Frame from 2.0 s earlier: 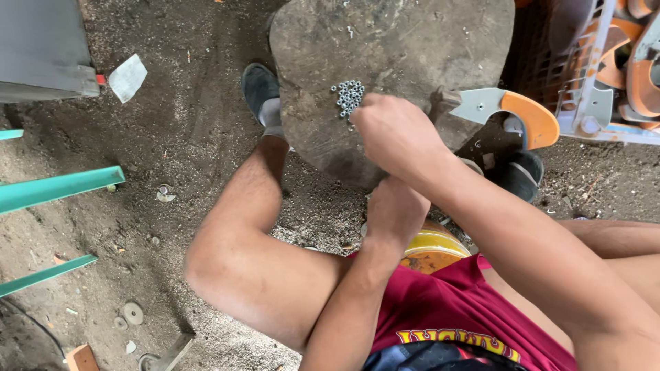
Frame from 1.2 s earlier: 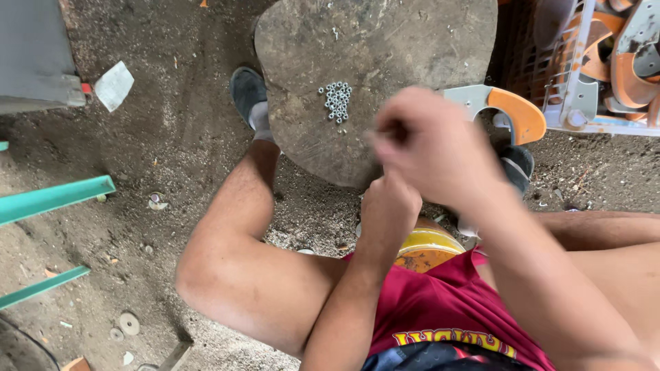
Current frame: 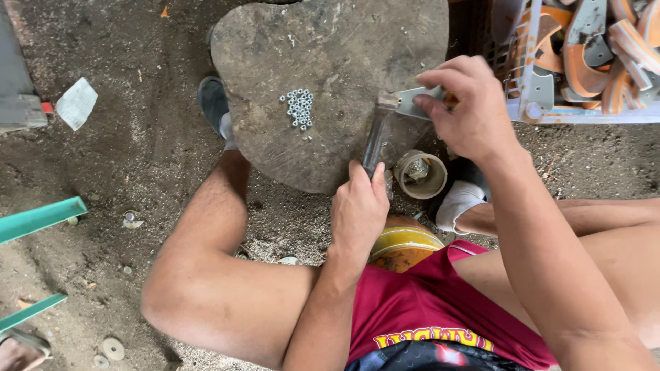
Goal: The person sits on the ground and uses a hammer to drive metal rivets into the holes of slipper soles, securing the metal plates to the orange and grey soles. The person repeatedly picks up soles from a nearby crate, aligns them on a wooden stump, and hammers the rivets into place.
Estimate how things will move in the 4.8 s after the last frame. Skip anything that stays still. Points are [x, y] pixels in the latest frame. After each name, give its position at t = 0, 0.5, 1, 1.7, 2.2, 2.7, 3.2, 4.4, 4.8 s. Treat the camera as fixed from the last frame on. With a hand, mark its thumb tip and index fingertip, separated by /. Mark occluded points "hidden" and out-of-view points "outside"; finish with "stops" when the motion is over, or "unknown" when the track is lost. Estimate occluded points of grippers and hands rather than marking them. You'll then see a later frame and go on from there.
metal hammer: [376, 134] [393, 128] [413, 130] [385, 127] [378, 129] [391, 136] [388, 135] [374, 149] [381, 143]
curved orange and dark grey piece with metal plate: [576, 49] [576, 49] [576, 49] [576, 49] [576, 49] [576, 49] [576, 49] [576, 49] [598, 21]
left hand: [380, 167]/[367, 175] [395, 175]/[380, 183] [409, 168]/[394, 173] [389, 169]/[376, 176] [383, 169]/[373, 173] [393, 169]/[381, 172] [388, 166]/[379, 173] [383, 177]/[374, 186] [390, 174]/[376, 179]
right hand: [421, 105]/[422, 84] [429, 123]/[432, 89] [430, 123]/[435, 93] [431, 121]/[433, 87] stops

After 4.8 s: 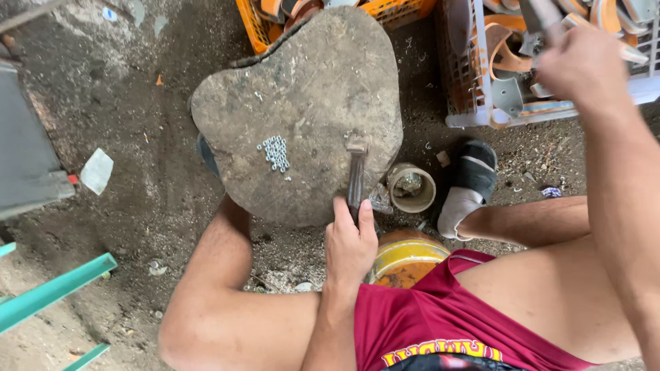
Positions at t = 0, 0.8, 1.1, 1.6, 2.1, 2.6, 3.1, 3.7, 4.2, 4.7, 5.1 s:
metal hammer: [356, 175] [346, 176] [356, 165] [342, 165] [359, 165] [370, 142] [364, 188] [362, 161] [362, 162] [367, 160] [382, 155]
curved orange and dark grey piece with metal plate: [547, 26] [427, 123] [406, 131] [405, 124] [396, 125] [401, 122] [401, 122] [404, 122] [404, 123] [407, 117] [410, 116]
left hand: [367, 203]/[358, 208] [360, 205]/[353, 210] [362, 198]/[354, 202] [354, 195]/[347, 200] [369, 195]/[352, 196] [382, 206]/[378, 209] [372, 198]/[366, 204] [370, 192]/[352, 194] [370, 193]/[352, 193] [375, 196]/[364, 202] [389, 183]/[373, 184]
right hand: [564, 56]/[571, 52] [433, 134]/[439, 109] [415, 141]/[414, 117] [413, 133]/[408, 110] [403, 133]/[399, 105] [288, 168]/[292, 160] [324, 171]/[324, 159] [402, 132]/[394, 121] [398, 132]/[392, 119] [414, 122]/[408, 103] [418, 119]/[411, 101]

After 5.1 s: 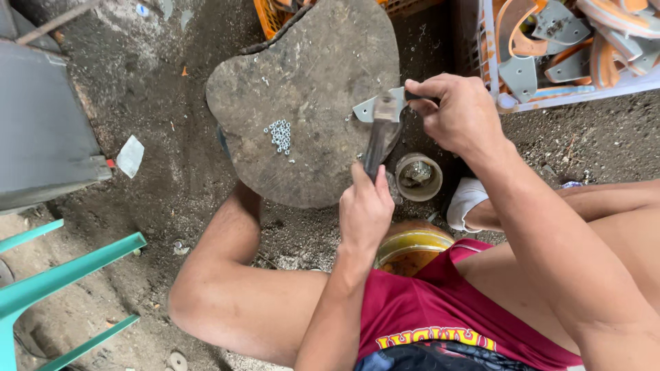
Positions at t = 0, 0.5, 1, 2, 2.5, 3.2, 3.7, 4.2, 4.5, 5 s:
metal hammer: [377, 138] [378, 143] [345, 151] [360, 124] [356, 133] [350, 147] [349, 147] [348, 146] [334, 229] [301, 209]
curved orange and dark grey piece with metal plate: [407, 99] [407, 100] [407, 98] [381, 108] [381, 108] [408, 110] stops
left hand: [383, 166]/[369, 166] [380, 173]/[367, 172] [356, 181]/[351, 187] [364, 187]/[350, 182] [354, 179]/[349, 182] [354, 175]/[346, 182] [354, 176]/[345, 183] [353, 176]/[346, 184] [355, 206]/[347, 195] [344, 212]/[347, 215]
right hand: [415, 102]/[409, 84] [415, 102]/[409, 85] [419, 103]/[413, 86] [295, 128]/[287, 118] [285, 139]/[283, 133] [381, 115]/[377, 111] [382, 117]/[374, 111] [394, 132]/[387, 98] stops

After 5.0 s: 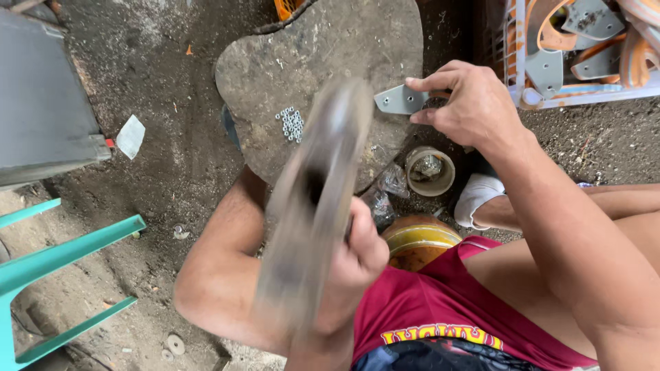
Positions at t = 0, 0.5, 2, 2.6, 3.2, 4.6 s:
metal hammer: [318, 201] [349, 136] [360, 151] [350, 125] [360, 136] [357, 133]
curved orange and brown piece with metal plate: [537, 45] [537, 45] [537, 45] outside [439, 94] [469, 125]
left hand: [363, 206]/[365, 209] [362, 176]/[355, 179] [368, 175]/[356, 177] [356, 161]/[340, 162] [364, 167]/[355, 169] [362, 162]/[347, 163]
right hand: [413, 123]/[411, 85] [413, 123]/[410, 84] [541, 22]/outside [537, 52]/[550, 26] [459, 100]/[460, 98] [457, 140]/[483, 129]

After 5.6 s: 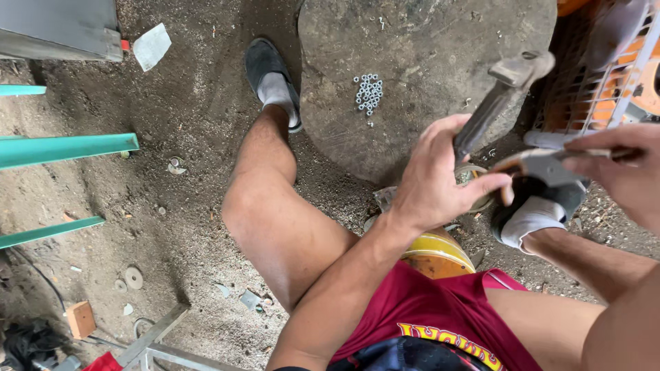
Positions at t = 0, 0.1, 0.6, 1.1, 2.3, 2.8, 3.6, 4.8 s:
metal hammer: [485, 113] [492, 119] [431, 111] [427, 110] [465, 126] [477, 113] [461, 126] [477, 123]
curved orange and brown piece with metal plate: [528, 165] [518, 181] [505, 149] [574, 99] [537, 100] [537, 100] [529, 100] [537, 99]
left hand: [502, 179]/[467, 134] [510, 193]/[482, 148] [475, 167]/[445, 158] [449, 146]/[444, 150] [455, 155]/[430, 154] [438, 173]/[431, 163] [452, 158]/[428, 154] [470, 158]/[450, 156]
right hand: [562, 159]/[568, 146] [574, 164]/[577, 154] [605, 137]/[568, 113] [551, 114]/[552, 96] [548, 93]/[558, 70] [387, 88]/[385, 79] [523, 108]/[525, 97] [545, 108]/[546, 86]

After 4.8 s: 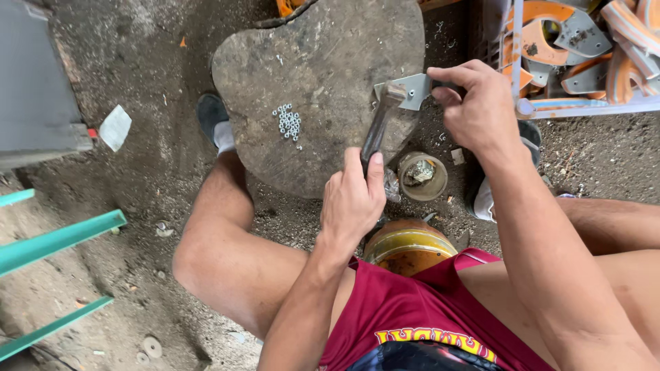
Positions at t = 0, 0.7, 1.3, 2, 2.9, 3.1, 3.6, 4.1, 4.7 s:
metal hammer: [377, 124] [381, 129] [374, 127] [364, 126] [380, 109] [375, 114] [364, 126] stops
curved orange and brown piece with metal plate: [430, 86] [434, 86] [431, 90] [431, 87] [408, 91] [408, 91] [426, 97] [426, 97] [431, 91]
left hand: [380, 156]/[366, 158] [393, 172]/[383, 169] [377, 155]/[362, 159] [367, 153]/[354, 160] [378, 175]/[376, 181] [368, 159]/[359, 166] [368, 152]/[353, 159] stops
right hand: [440, 91]/[433, 72] [441, 91]/[434, 73] [439, 94]/[431, 75] [438, 94]/[431, 71] [295, 119]/[291, 115] [316, 118]/[315, 111] [408, 101]/[406, 94] [402, 101]/[400, 94] [412, 119]/[422, 76]

